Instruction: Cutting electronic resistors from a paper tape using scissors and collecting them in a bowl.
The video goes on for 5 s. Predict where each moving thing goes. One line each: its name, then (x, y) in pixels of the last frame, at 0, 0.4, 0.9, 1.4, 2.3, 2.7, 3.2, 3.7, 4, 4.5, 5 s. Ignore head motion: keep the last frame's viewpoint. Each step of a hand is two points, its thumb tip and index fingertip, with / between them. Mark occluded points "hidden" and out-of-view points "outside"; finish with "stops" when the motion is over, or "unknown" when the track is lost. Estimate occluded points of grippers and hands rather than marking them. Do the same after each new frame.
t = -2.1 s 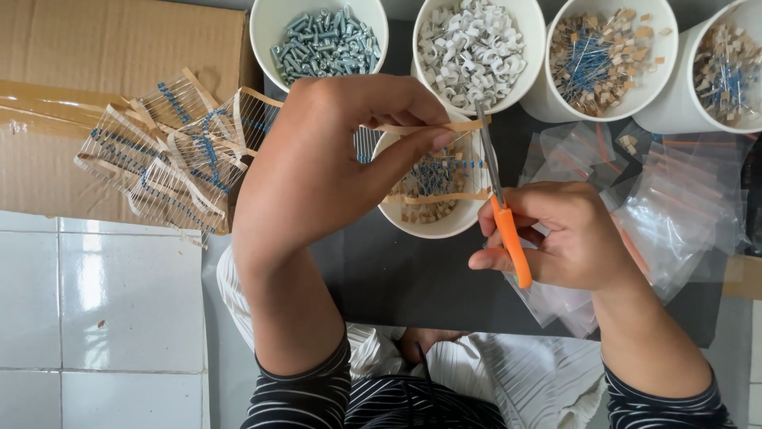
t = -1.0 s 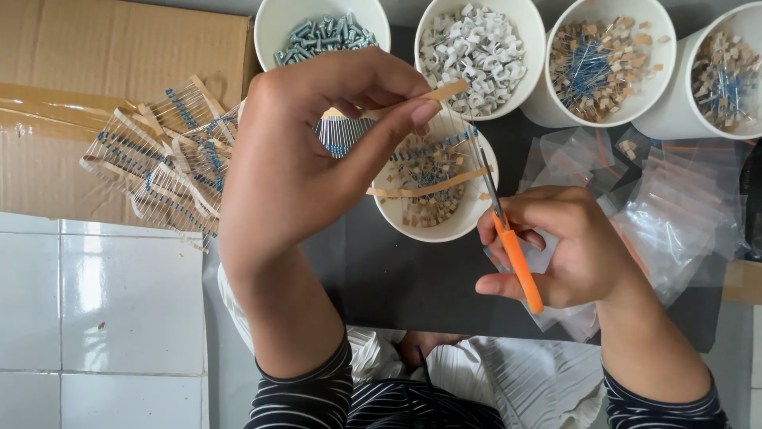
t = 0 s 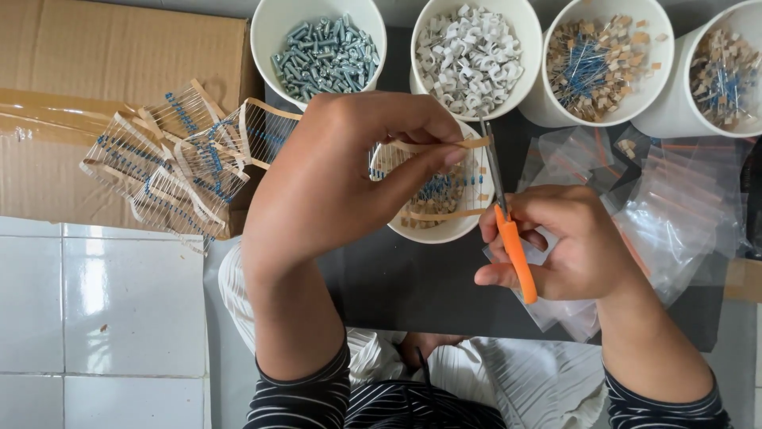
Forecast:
paper tape strip of blue resistors: (443, 182) (442, 182) (436, 176) (421, 145) (434, 165) (444, 180) (437, 175) (420, 145) (423, 148) (428, 155) (445, 182)
left hand: (463, 151)/(459, 153) (460, 152)/(460, 152) (447, 141)/(445, 150) (424, 96)/(427, 112) (451, 125)/(447, 138) (462, 143)/(460, 153) (445, 144)/(446, 143) (425, 95)/(424, 107) (435, 101)/(435, 107) (442, 112)/(440, 115) (463, 149)/(461, 150)

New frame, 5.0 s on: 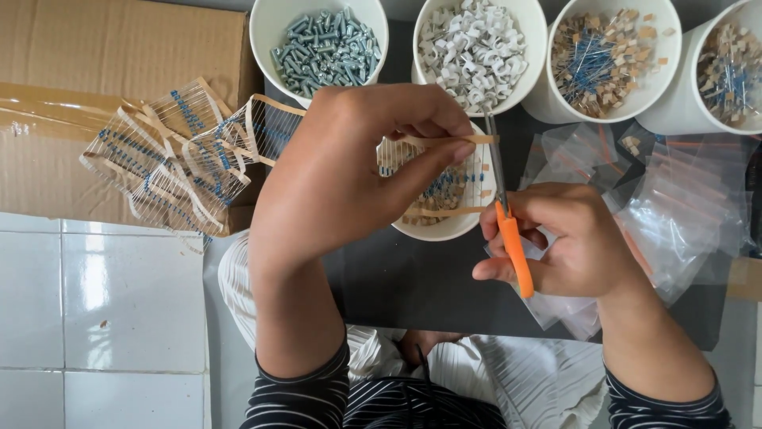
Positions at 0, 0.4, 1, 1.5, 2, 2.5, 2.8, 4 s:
paper tape strip of blue resistors: (448, 179) (441, 176) (420, 143) (427, 149) (434, 159) (446, 175) (442, 172) (423, 148)
left hand: (466, 145)/(464, 146) (464, 144)/(458, 143) (435, 90)/(429, 106) (447, 95)/(441, 107) (460, 120)/(459, 118) (479, 138)/(479, 138) (466, 134)/(468, 129) (435, 97)/(436, 103)

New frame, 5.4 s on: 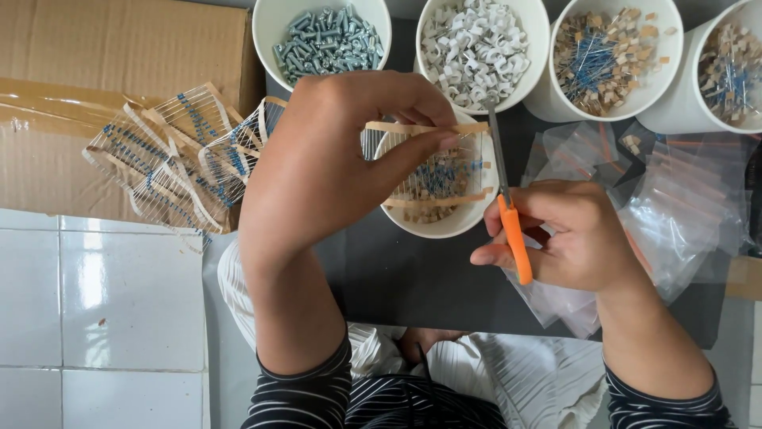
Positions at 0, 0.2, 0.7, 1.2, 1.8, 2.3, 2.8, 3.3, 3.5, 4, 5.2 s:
orange-handled scissors: (507, 209) (503, 210) (510, 229) (503, 223) (507, 218) (505, 212) (503, 217) (507, 229) (503, 225) (508, 222) (506, 215)
paper tape strip of blue resistors: (441, 167) (437, 158) (428, 140) (434, 145) (454, 174) (451, 170) (437, 156) (433, 148) (435, 150) (450, 172) (437, 157)
left hand: (447, 134)/(448, 134) (446, 123)/(444, 129) (434, 91)/(427, 102) (443, 95)/(438, 109) (476, 137)/(470, 143) (463, 130)/(465, 138) (455, 114)/(451, 118) (448, 96)/(443, 115) (451, 100)/(445, 115) (475, 134)/(469, 137) (451, 113)/(450, 120)
right hand: (475, 264)/(495, 232) (472, 269)/(496, 234) (475, 290)/(500, 245) (473, 282)/(493, 238) (474, 277)/(495, 238) (473, 269)/(492, 234) (470, 277)/(496, 241) (472, 289)/(496, 243) (470, 285)/(494, 242) (473, 280)/(497, 238) (469, 273)/(499, 239)

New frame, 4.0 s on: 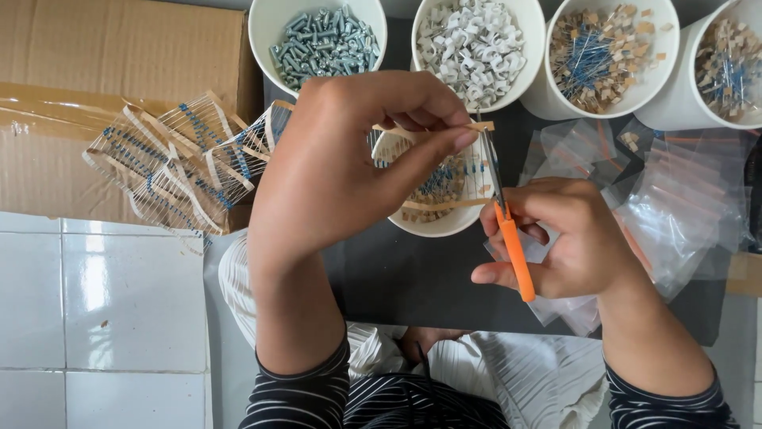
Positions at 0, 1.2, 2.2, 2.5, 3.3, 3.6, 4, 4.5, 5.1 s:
paper tape strip of blue resistors: (445, 170) (432, 155) (437, 151) (451, 169) (444, 169) (427, 138) (431, 139) (439, 147) (450, 170)
left hand: (469, 132)/(464, 136) (445, 112)/(444, 119) (454, 105)/(451, 113) (475, 129)/(472, 139) (457, 132)/(454, 137) (437, 89)/(437, 103) (449, 90)/(440, 102) (462, 98)/(451, 112) (474, 134)/(475, 141)

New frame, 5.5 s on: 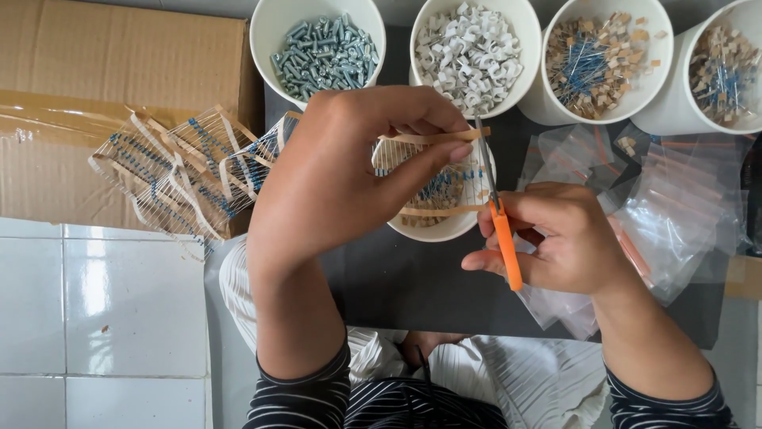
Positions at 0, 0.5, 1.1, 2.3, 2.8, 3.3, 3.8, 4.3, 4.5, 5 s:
orange-handled scissors: (499, 214) (499, 211) (502, 231) (503, 221) (499, 213) (499, 211) (502, 230) (498, 225) stops
paper tape strip of blue resistors: (445, 178) (438, 166) (433, 147) (449, 181) (445, 178) (431, 161) (421, 145) (423, 152) (422, 152) (435, 170)
left hand: (463, 146)/(466, 141) (449, 133)/(441, 138) (442, 106)/(441, 108) (469, 151)/(464, 153) (460, 146)/(459, 146) (449, 120)/(440, 131) (433, 87)/(428, 102) (441, 101)/(433, 107) (436, 102)/(439, 99) (459, 135)/(456, 133)
right hand: (467, 271)/(486, 233) (465, 266)/(489, 231) (467, 290)/(494, 246) (467, 275)/(494, 240) (464, 268)/(489, 231) (462, 267)/(488, 234) (467, 290)/(493, 243) (464, 283)/(491, 246) stops

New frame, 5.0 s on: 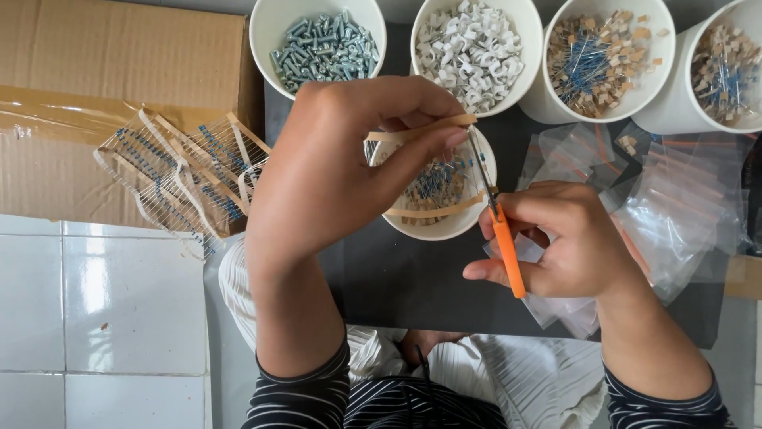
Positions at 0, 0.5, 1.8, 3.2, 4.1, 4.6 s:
paper tape strip of blue resistors: (437, 169) (443, 179) (429, 167) (433, 166) (439, 186) (435, 182)
left hand: (462, 133)/(459, 132) (471, 144)/(466, 151) (441, 142)/(431, 149) (445, 136)/(432, 148) (453, 160)/(435, 165) (450, 157)/(432, 159)

